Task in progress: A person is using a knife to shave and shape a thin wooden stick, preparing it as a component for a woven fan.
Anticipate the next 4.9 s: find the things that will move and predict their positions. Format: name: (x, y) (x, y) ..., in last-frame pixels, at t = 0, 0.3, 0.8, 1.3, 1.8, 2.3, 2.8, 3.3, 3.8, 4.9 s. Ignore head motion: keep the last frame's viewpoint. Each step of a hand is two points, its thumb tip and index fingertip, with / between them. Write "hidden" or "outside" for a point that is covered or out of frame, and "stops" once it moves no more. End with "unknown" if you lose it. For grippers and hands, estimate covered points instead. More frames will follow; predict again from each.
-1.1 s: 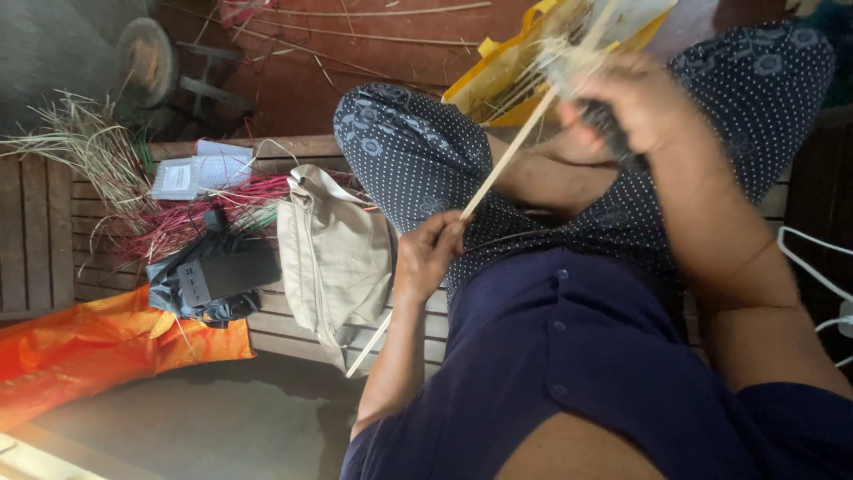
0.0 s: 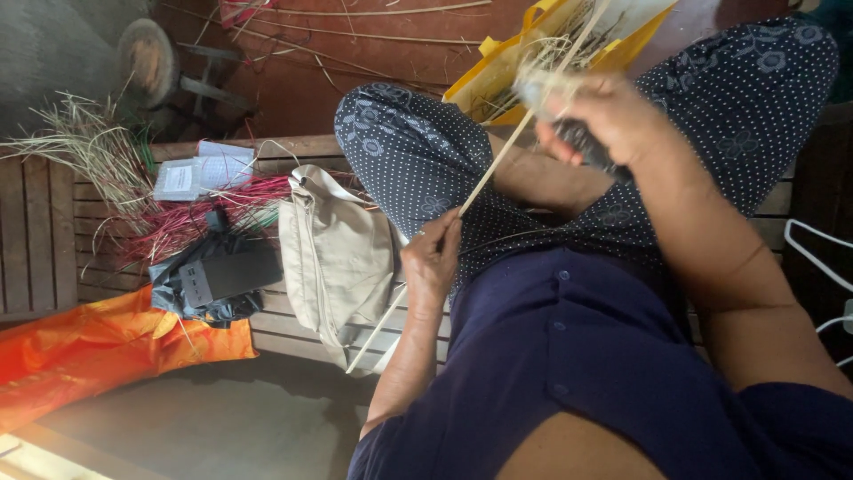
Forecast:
thin wooden stick: (481, 185) (482, 189) (486, 186) (477, 195) (477, 195) (466, 201) (471, 204) (449, 219) (470, 206) (365, 197)
black-handled knife: (566, 129) (598, 98) (562, 147) (618, 80) (557, 145) (608, 86) (540, 170) (594, 85) (545, 152) hidden
left hand: (458, 226)/(457, 210) (455, 228)/(456, 215) (460, 227)/(465, 216) (442, 247)/(448, 239) (446, 243)/(454, 238) (435, 250)/(434, 233) (459, 216)/(469, 212) (429, 250)/(438, 245) (460, 218)/(469, 214) (310, 266)/(319, 270)
right hand: (553, 101)/(540, 105) (566, 65)/(572, 83) (536, 125)/(534, 142) (585, 49)/(582, 59) (537, 117)/(536, 135) (587, 49)/(586, 68) (512, 147)/(506, 159) (571, 55)/(575, 78) (531, 134)/(527, 148) unknown

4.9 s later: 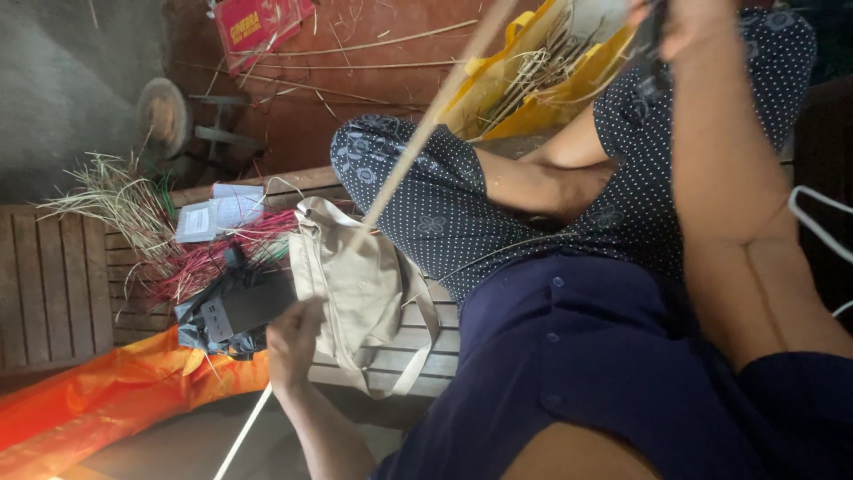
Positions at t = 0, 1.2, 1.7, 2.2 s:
thin wooden stick: (365, 227) (367, 187) (370, 189) (432, 196)
black-handled knife: hidden (583, 154) (576, 164) (618, 121)
left hand: (317, 299)/(327, 302) (383, 103)/(379, 96) (397, 109)/(402, 98) (487, 140)/(495, 124)

